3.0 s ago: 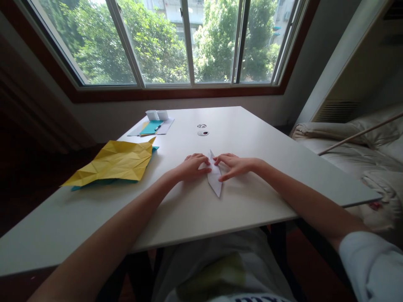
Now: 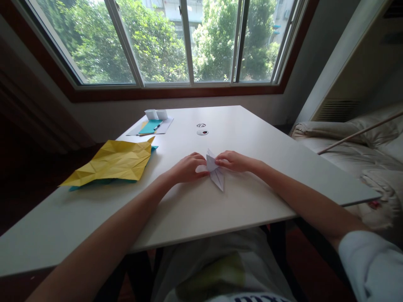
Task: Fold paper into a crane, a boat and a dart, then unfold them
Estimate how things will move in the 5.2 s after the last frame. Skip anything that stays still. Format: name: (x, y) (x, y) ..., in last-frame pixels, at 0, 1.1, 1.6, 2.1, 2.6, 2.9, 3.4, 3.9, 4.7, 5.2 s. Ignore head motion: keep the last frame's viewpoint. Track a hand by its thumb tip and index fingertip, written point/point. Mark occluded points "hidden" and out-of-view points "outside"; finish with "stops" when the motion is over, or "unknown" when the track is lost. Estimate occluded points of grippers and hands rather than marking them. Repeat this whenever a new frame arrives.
left hand: (210, 174)/(212, 169) (210, 161)/(207, 158) (209, 161)/(208, 155) (207, 170)/(211, 169) (210, 164)/(208, 166) (211, 162)/(207, 165) (212, 162)/(207, 165) (213, 162)/(209, 161) (213, 163)/(209, 162) (209, 165)/(208, 162)
right hand: (216, 163)/(214, 166) (215, 159)/(216, 161) (216, 162)/(215, 157) (220, 168)/(217, 170) (218, 164)/(220, 166) (217, 163)/(221, 166) (216, 163)/(221, 166) (215, 163)/(216, 161) stops

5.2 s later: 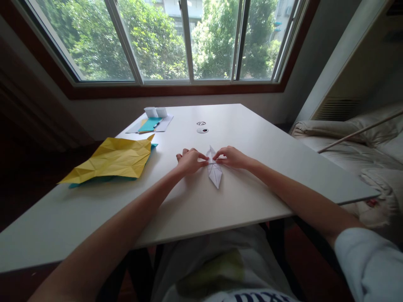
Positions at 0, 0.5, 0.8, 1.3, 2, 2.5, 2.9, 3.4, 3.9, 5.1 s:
white origami paper: (214, 169) (213, 169) (210, 165) (220, 160) (211, 163) (211, 166) (211, 164) (211, 165) (212, 173) (214, 173)
left hand: (208, 163)/(208, 159) (201, 163)/(207, 159) (204, 162)/(209, 154) (206, 156)/(205, 154) (208, 159)/(204, 162) (209, 163)/(204, 162) (206, 162)/(204, 159) (206, 163)/(206, 161) (205, 163)/(207, 167) (210, 180)/(208, 165)
right hand: (217, 161)/(214, 161) (217, 160)/(212, 158) (217, 160)/(209, 155) (214, 167)/(207, 156) (215, 159)/(213, 159) (214, 161)/(215, 160) (215, 162)/(214, 158) (216, 162)/(216, 162) (217, 163)/(214, 166) (222, 177)/(214, 166)

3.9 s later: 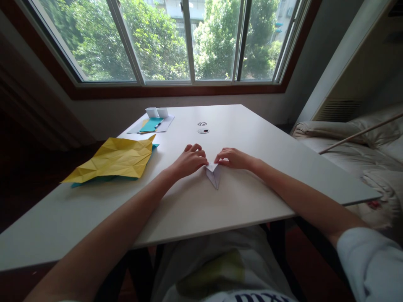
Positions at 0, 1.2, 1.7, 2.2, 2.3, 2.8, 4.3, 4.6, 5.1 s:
white origami paper: (213, 173) (215, 173) (214, 168) (212, 154) (211, 151) (206, 149) (210, 143) stops
left hand: (206, 164)/(208, 167) (211, 180)/(209, 165) (209, 169)/(213, 167) (209, 152)/(209, 156) (210, 154)/(210, 153) (206, 151)/(206, 150) (209, 147)/(207, 149) (211, 152)/(207, 149) (209, 151)/(207, 150)
right hand: (218, 163)/(215, 166) (223, 177)/(214, 166) (220, 171)/(211, 162) (215, 157)/(215, 158) (215, 157)/(215, 158) (214, 159)/(209, 152) (213, 152)/(210, 148) (213, 156)/(211, 148) (212, 159)/(211, 149)

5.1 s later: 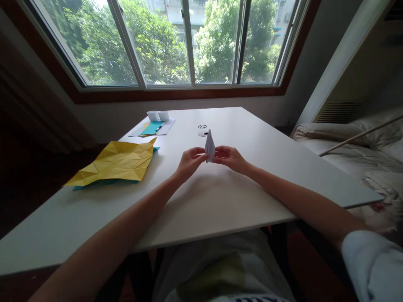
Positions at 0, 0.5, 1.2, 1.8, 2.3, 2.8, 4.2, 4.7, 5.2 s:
white origami paper: (210, 148) (209, 147) (210, 148) (210, 148) (209, 148) (210, 148) (210, 152) (211, 159) (213, 166)
left hand: (210, 155)/(208, 154) (204, 154)/(206, 153) (208, 154)/(202, 147) (208, 154)/(208, 153) (208, 154)/(208, 153) (210, 152)/(210, 153) (210, 155)/(207, 157) (211, 159)/(208, 160) (211, 167)/(210, 165)
right hand: (213, 163)/(211, 153) (213, 160)/(211, 152) (215, 154)/(215, 152) (214, 158)/(215, 152) (214, 159)/(217, 150) (213, 160)/(218, 150) (214, 157)/(215, 156) (214, 161)/(213, 153) (215, 165)/(213, 164)

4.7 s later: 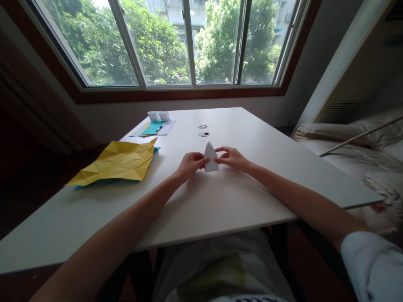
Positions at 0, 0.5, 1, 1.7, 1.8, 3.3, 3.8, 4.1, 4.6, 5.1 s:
white origami paper: (211, 159) (213, 166) (213, 165) (212, 166) (212, 165) (212, 161) (213, 165) (213, 166) stops
left hand: (211, 159)/(208, 160) (211, 167)/(211, 165) (212, 166)/(211, 166) (212, 170)/(209, 162) (212, 171)/(207, 160) (210, 166)/(207, 167) (209, 167)/(209, 166) (208, 168)/(209, 167) (208, 171)/(210, 172) (212, 169)/(214, 169)
right hand: (215, 161)/(214, 153) (216, 165)/(214, 164) (214, 167)/(215, 165) (217, 169)/(214, 161) (217, 169)/(214, 158) (217, 166)/(218, 165) (219, 166)/(220, 166) (219, 166)/(218, 167) (219, 167)/(216, 171) (217, 170)/(215, 170)

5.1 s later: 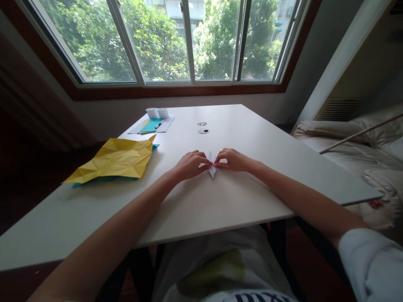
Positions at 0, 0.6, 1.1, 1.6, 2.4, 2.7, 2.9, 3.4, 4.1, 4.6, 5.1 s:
white origami paper: (212, 166) (212, 166) (212, 166) (211, 163) (213, 146) (211, 157) (213, 166) (212, 166) (213, 163) stops
left hand: (211, 166)/(213, 166) (210, 166)/(205, 168) (209, 164)/(205, 163) (211, 162)/(208, 155) (208, 152)/(209, 148) (204, 158)/(210, 157) (205, 165)/(211, 165) (204, 166)/(210, 166) (209, 163)/(210, 164) (208, 158)/(207, 162) (210, 158)/(204, 164)
right hand: (216, 167)/(215, 167) (214, 166)/(220, 169) (214, 165)/(217, 164) (211, 168)/(217, 159) (215, 152)/(218, 151) (218, 156)/(214, 156) (220, 161)/(213, 161) (221, 166)/(214, 163) (217, 157)/(215, 160) stops

